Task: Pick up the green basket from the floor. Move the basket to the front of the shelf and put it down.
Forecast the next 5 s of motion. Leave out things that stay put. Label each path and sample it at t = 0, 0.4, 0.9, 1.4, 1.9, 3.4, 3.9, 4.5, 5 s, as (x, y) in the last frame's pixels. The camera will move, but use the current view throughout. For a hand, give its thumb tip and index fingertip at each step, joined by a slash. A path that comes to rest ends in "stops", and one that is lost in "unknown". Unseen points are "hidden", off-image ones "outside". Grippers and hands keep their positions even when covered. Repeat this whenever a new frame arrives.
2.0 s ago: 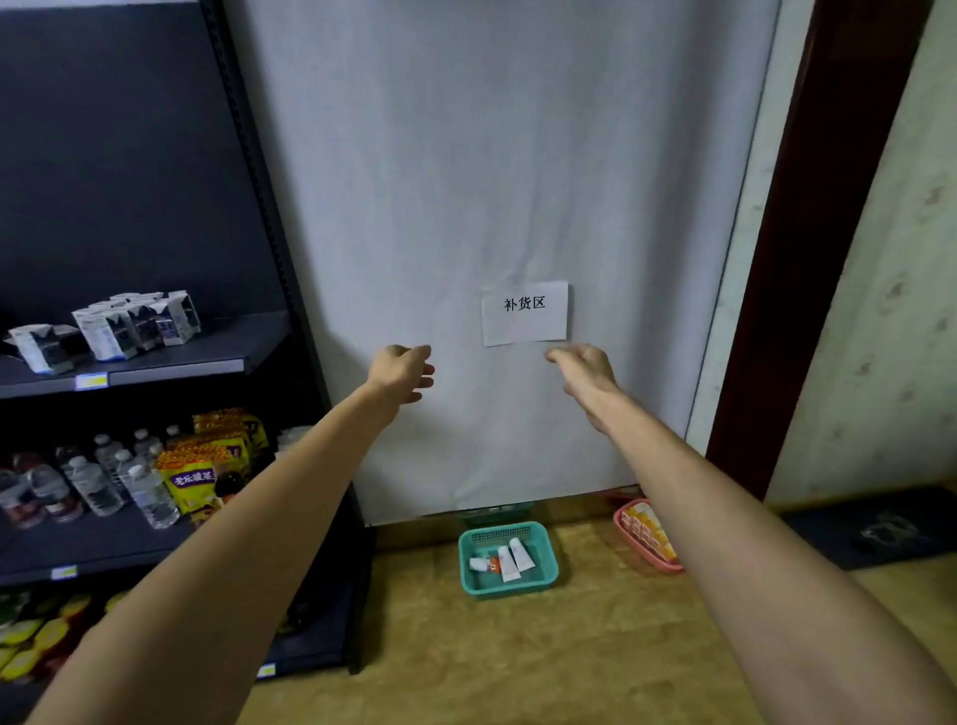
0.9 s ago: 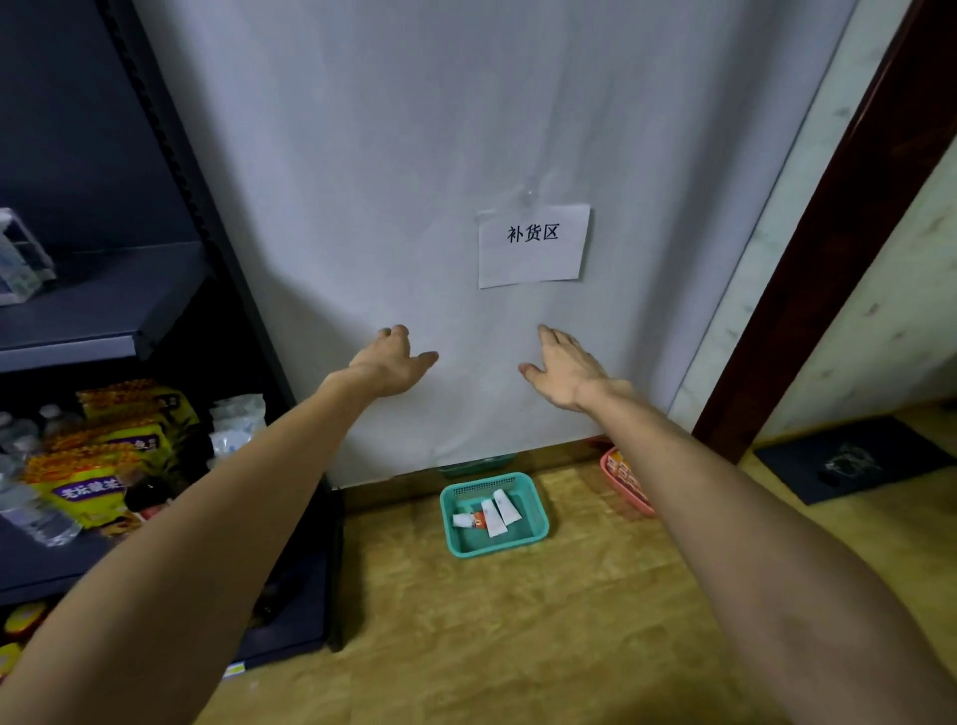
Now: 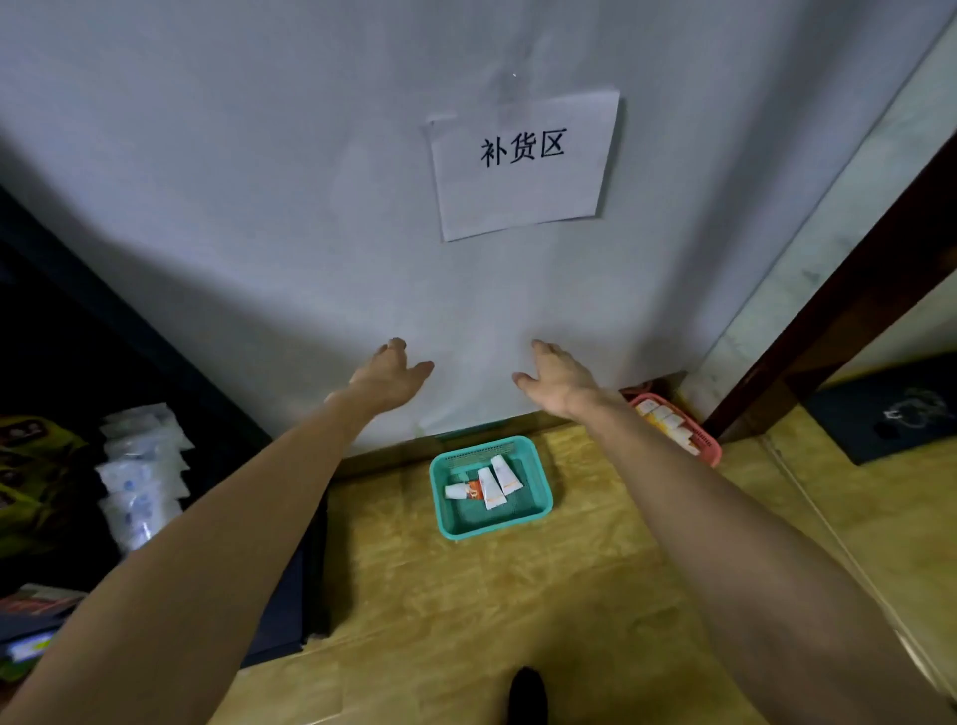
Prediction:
green plastic basket: (490, 487) (490, 487) (490, 487) (490, 487) (490, 486) (538, 468) (624, 599) outside outside
left hand: (430, 360)/(402, 345) (442, 381)/(423, 371) (436, 401)/(422, 397) (449, 463)/(436, 449) (454, 488)/(428, 478) (508, 425)/(475, 402) (598, 535)/(546, 480) outside/(664, 646) outside
right hand: (516, 372)/(537, 339) (513, 390)/(531, 369) (502, 412)/(517, 400) (519, 467)/(537, 448) (520, 478)/(539, 459) (603, 489)/(635, 472) (734, 673)/(789, 650) outside outside

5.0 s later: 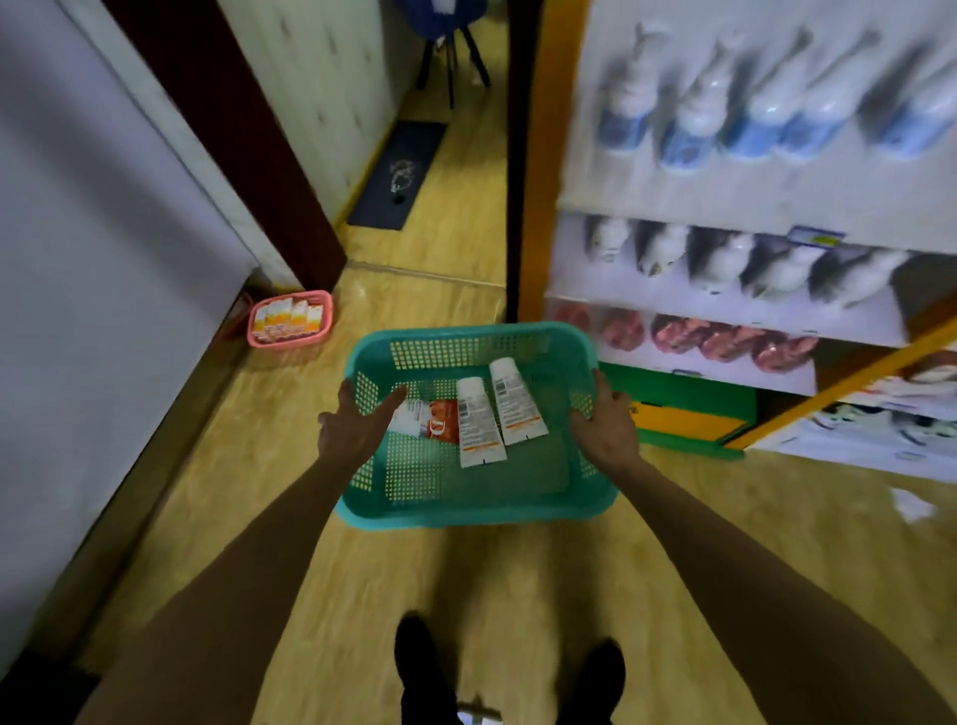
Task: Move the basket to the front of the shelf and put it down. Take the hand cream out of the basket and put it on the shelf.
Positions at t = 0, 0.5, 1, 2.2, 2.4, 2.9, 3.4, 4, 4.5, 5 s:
green plastic basket: (476, 426) (703, 446) (881, 453) (885, 524) (864, 524) (859, 524) (851, 527) stops
orange and white hand cream tube: (477, 423) (477, 423) (477, 423) (477, 423) (477, 423) (477, 423) (477, 423) (840, 520) (832, 516) (848, 521)
orange and white hand cream tube: (516, 401) (516, 401) (516, 401) (516, 401) (516, 401) (516, 401) (516, 401) (861, 532) (866, 532) (884, 547)
left hand: (402, 387)/(346, 378) (643, 395)/(569, 379) (835, 381)/(745, 367) (842, 486)/(822, 482) (817, 489)/(813, 489) (815, 488)/(811, 474) (848, 508)/(832, 504) (855, 518)/(837, 506) (847, 520)/(835, 504) (851, 505)/(841, 514)
right hand: (569, 409)/(596, 370) (809, 444)/(842, 410) outside (946, 544)/(948, 545) (920, 545)/(928, 545) (909, 537)/(925, 534) (862, 514)/(864, 517) (859, 524)/(863, 526) (862, 524)/(868, 526) (889, 537)/(889, 541)

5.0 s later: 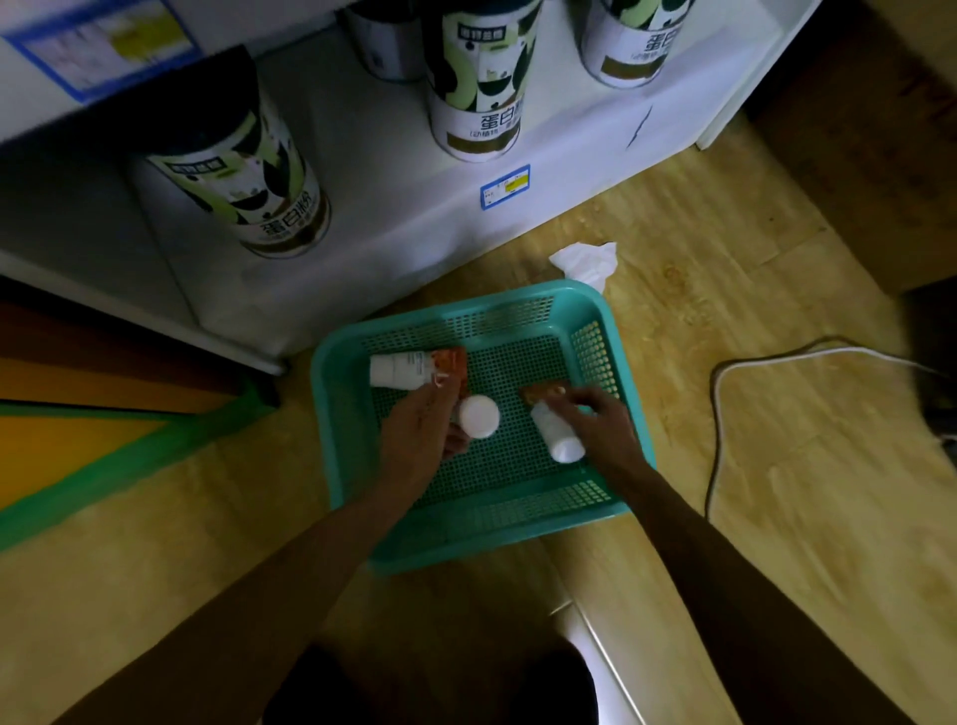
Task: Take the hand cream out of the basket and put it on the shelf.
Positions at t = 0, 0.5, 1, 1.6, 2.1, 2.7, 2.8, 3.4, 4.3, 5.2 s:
orange and white hand cream tube: (474, 419) (507, 448) (479, 438) hidden hidden hidden hidden hidden hidden hidden
left hand: (456, 386)/(462, 407) (529, 446)/(494, 443) (495, 453)/(472, 436) (395, 266)/(294, 189) unknown
right hand: (555, 394)/(557, 402) (531, 439)/(571, 411) (537, 447)/(559, 432) (621, 207)/(664, 186) unknown

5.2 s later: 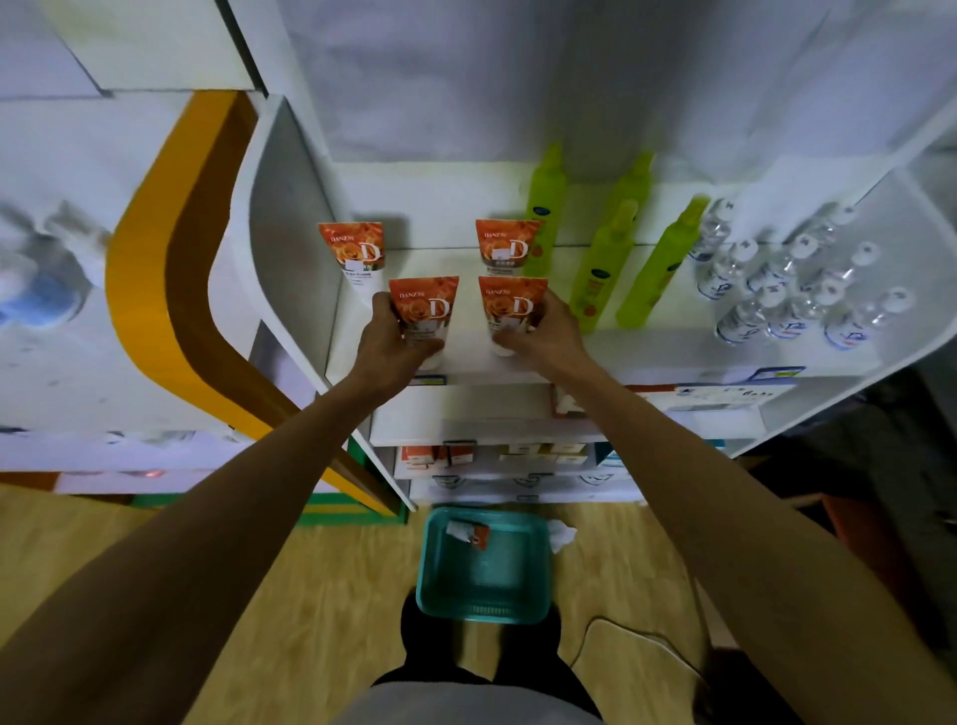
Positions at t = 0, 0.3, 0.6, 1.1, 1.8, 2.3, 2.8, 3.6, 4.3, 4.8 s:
left hand: (440, 341)/(409, 303) (434, 337)/(403, 301) (433, 328)/(401, 289) (454, 333)/(428, 294) (450, 333)/(434, 300) (449, 335)/(435, 301) (452, 338)/(429, 299) (439, 522)/(427, 535) (457, 537)/(447, 533) (467, 523)/(456, 521)
right hand: (493, 333)/(514, 301) (492, 337)/(511, 302) (491, 338)/(510, 304) (494, 342)/(513, 307) (494, 341)/(510, 308) (495, 342)/(509, 309) (493, 346)/(511, 309) (504, 513)/(504, 529) (486, 534)/(489, 539) (485, 532)/(486, 531)

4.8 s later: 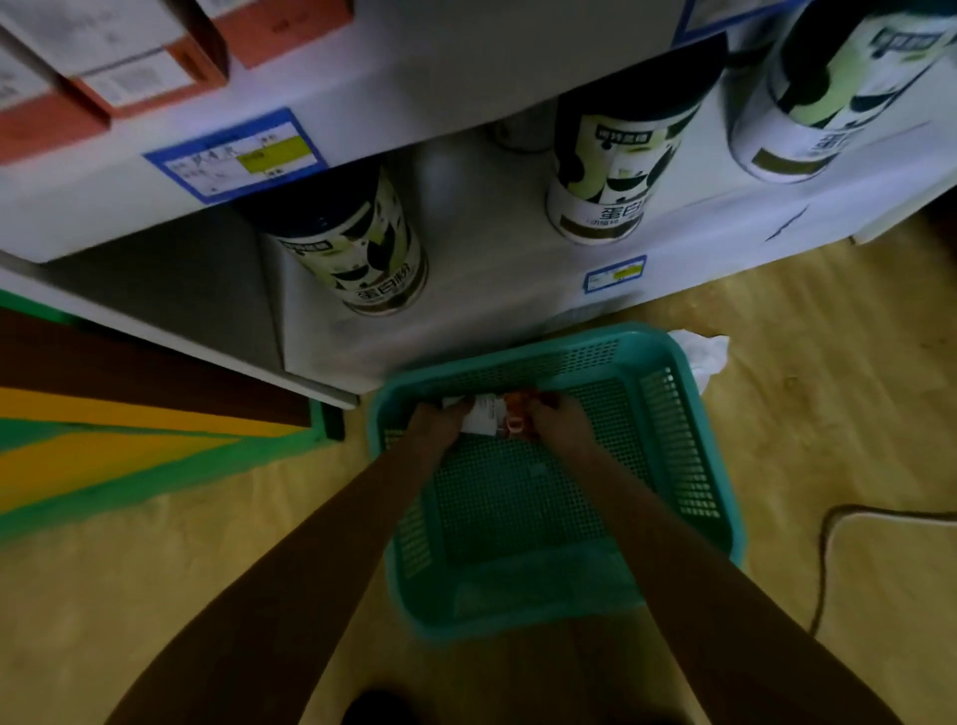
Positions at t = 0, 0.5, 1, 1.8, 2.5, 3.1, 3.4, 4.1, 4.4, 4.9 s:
left hand: (474, 395)/(450, 399) (502, 433)/(507, 437) unknown
right hand: (521, 400)/(522, 399) (610, 355)/(571, 400) unknown

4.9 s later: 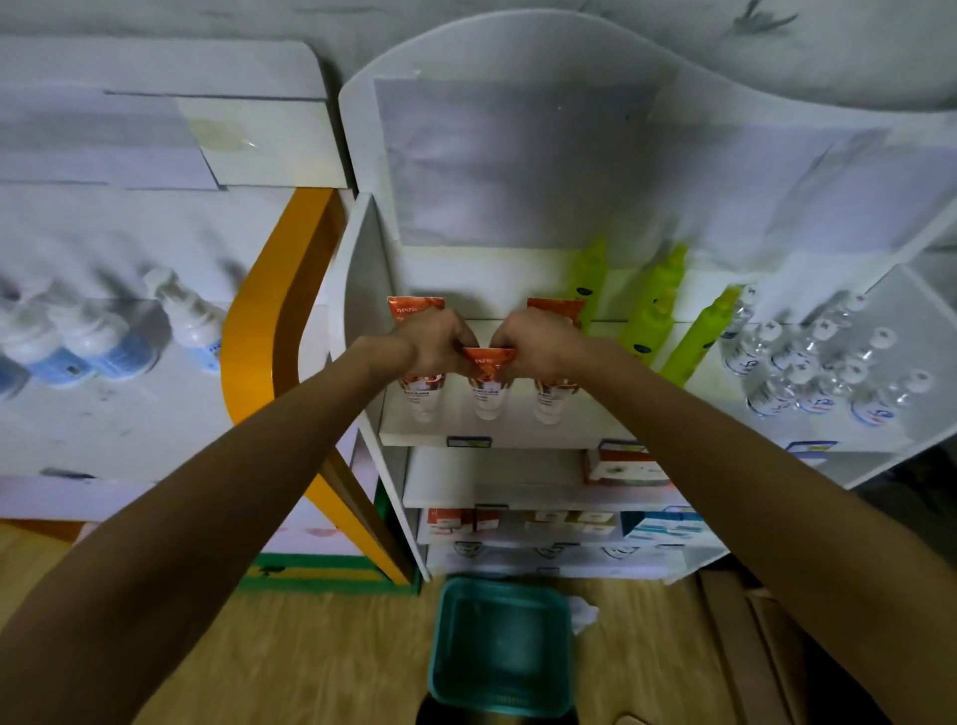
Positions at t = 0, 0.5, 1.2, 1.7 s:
left hand: (478, 371)/(477, 361) (479, 374)/(474, 366) (438, 306)/(437, 273) (429, 317)/(430, 301)
right hand: (495, 376)/(505, 371) (492, 372)/(502, 370) (549, 316)/(547, 295) (551, 324)/(549, 313)

